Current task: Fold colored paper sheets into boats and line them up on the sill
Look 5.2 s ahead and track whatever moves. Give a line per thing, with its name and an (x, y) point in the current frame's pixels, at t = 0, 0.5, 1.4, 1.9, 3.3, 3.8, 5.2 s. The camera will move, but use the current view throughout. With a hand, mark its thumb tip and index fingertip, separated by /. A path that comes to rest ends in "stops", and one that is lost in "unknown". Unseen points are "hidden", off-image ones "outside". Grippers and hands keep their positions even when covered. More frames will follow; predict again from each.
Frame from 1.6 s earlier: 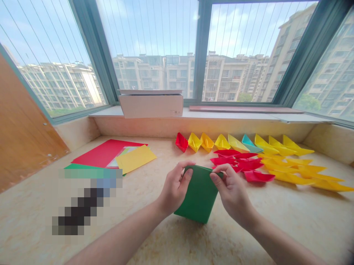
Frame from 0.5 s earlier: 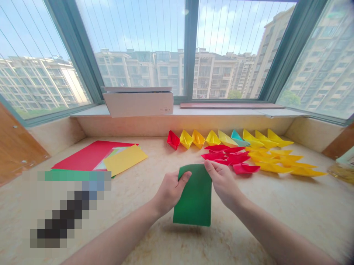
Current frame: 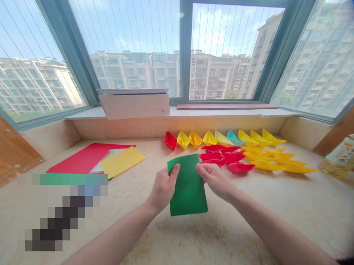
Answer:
green paper sheet: (187, 185) (193, 166) (184, 154) (184, 156) (194, 154) (188, 158) (194, 180)
left hand: (181, 165)/(182, 179) (192, 174)/(193, 183) (186, 170)/(191, 185) (185, 170)/(188, 189) (186, 169)/(183, 186) (177, 161)/(177, 171) (182, 168)/(185, 162)
right hand: (195, 166)/(199, 182) (200, 162)/(206, 176) (203, 162)/(203, 184) (197, 169)/(201, 191) (211, 155)/(209, 179) (208, 160)/(202, 182) (205, 160)/(200, 158)

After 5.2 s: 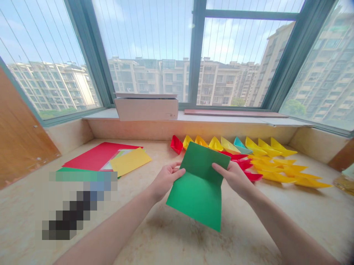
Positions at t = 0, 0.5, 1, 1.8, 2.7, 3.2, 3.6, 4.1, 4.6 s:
green paper sheet: (200, 184) (200, 216) (192, 194) (189, 200) (187, 203) (184, 202) (184, 200) (184, 198) (188, 202)
left hand: (188, 171)/(191, 166) (192, 193)/(196, 195) (157, 147)/(160, 147) (184, 187)/(188, 179) (180, 184)/(190, 178) (187, 183)/(191, 177) (188, 183)/(189, 175) (188, 176)/(186, 167) (190, 180)/(189, 182)
right hand: (212, 165)/(207, 163) (218, 184)/(218, 193) (209, 179)/(204, 179) (208, 193)/(193, 186) (204, 198)/(193, 198) (195, 201)/(192, 200) (194, 191)/(193, 186) (198, 193)/(191, 176) (204, 187)/(203, 189)

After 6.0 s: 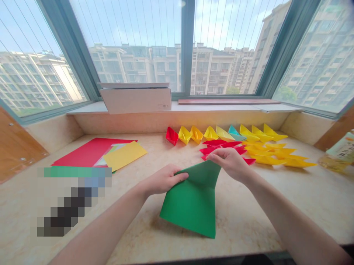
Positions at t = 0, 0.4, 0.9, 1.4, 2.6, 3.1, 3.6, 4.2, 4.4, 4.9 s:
green paper sheet: (194, 197) (197, 172) (188, 152) (190, 155) (192, 155) (201, 156) (195, 158) (193, 150) (190, 149) (193, 155)
left hand: (191, 179)/(186, 189) (186, 160)/(190, 165) (183, 158)/(188, 153) (194, 169)/(198, 162) (195, 170)/(202, 171) (198, 173)/(203, 167) (203, 179)/(204, 176) (197, 169)/(199, 171) (194, 167)/(199, 168) (198, 171)/(204, 181)
right hand: (207, 156)/(209, 164) (205, 162)/(201, 151) (198, 176)/(188, 172) (199, 178)/(197, 177) (197, 168)/(201, 167) (198, 165)/(201, 159) (200, 163)/(201, 164) (200, 157)/(216, 136) (202, 156)/(216, 137) (210, 152)/(206, 151)

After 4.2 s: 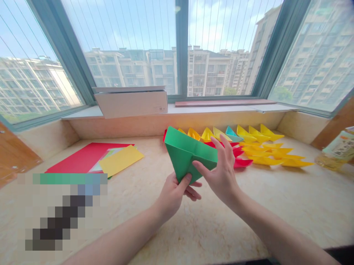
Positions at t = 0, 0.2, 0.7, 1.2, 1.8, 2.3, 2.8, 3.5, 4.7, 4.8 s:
green paper sheet: (189, 154) (185, 153) (189, 159) (189, 160) (189, 163) (179, 155) (177, 157) (177, 155) (184, 157) (186, 157)
left hand: (193, 173)/(196, 174) (190, 171)/(195, 172) (194, 175)/(201, 185) (197, 179)/(200, 184) (198, 176)/(200, 184) (185, 167)/(191, 175) (185, 168)/(190, 175) (186, 168)/(190, 176) (201, 185)/(199, 186) (204, 186)/(202, 186)
right hand: (196, 161)/(212, 139) (198, 160)/(211, 140) (205, 156)/(201, 154) (194, 165)/(195, 174) (197, 163)/(197, 175) (196, 167)/(185, 177) (188, 178)/(182, 181) (189, 175)/(189, 184) (195, 166)/(197, 180) (196, 164)/(198, 178)

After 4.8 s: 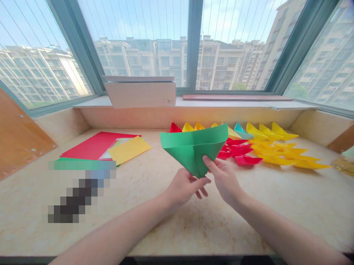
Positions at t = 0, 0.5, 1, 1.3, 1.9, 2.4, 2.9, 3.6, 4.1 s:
green paper sheet: (194, 149) (200, 150) (199, 145) (203, 146) (197, 150) (200, 151) (198, 151) (189, 146) (188, 144)
left hand: (212, 180)/(209, 180) (203, 177)/(206, 186) (201, 170)/(202, 179) (204, 171)/(204, 180) (200, 166)/(201, 179) (198, 165)/(200, 183) (195, 165)/(200, 185) (186, 156)/(189, 175) (187, 156)/(191, 173)
right hand: (205, 158)/(205, 172) (212, 166)/(204, 166) (208, 157)/(204, 161) (210, 153)/(205, 161) (205, 157)/(202, 169) (212, 157)/(205, 155) (224, 152)/(213, 142) (212, 156)/(212, 152) (214, 149)/(218, 137)

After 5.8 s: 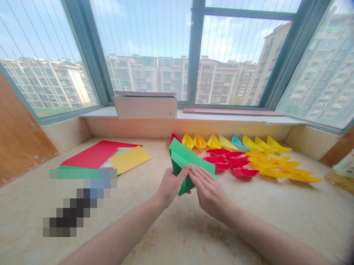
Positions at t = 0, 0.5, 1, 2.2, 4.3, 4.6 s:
green paper sheet: (187, 163) (188, 161) (199, 191) (189, 201) (190, 202) (183, 202)
left hand: (190, 166)/(192, 173) (184, 163)/(187, 157) (180, 200)/(196, 192) (175, 209)/(180, 200) (186, 214)/(197, 205) (174, 175)/(181, 175)
right hand: (201, 186)/(185, 173) (205, 174)/(192, 168) (201, 182)/(192, 177) (207, 199)/(208, 206) unknown

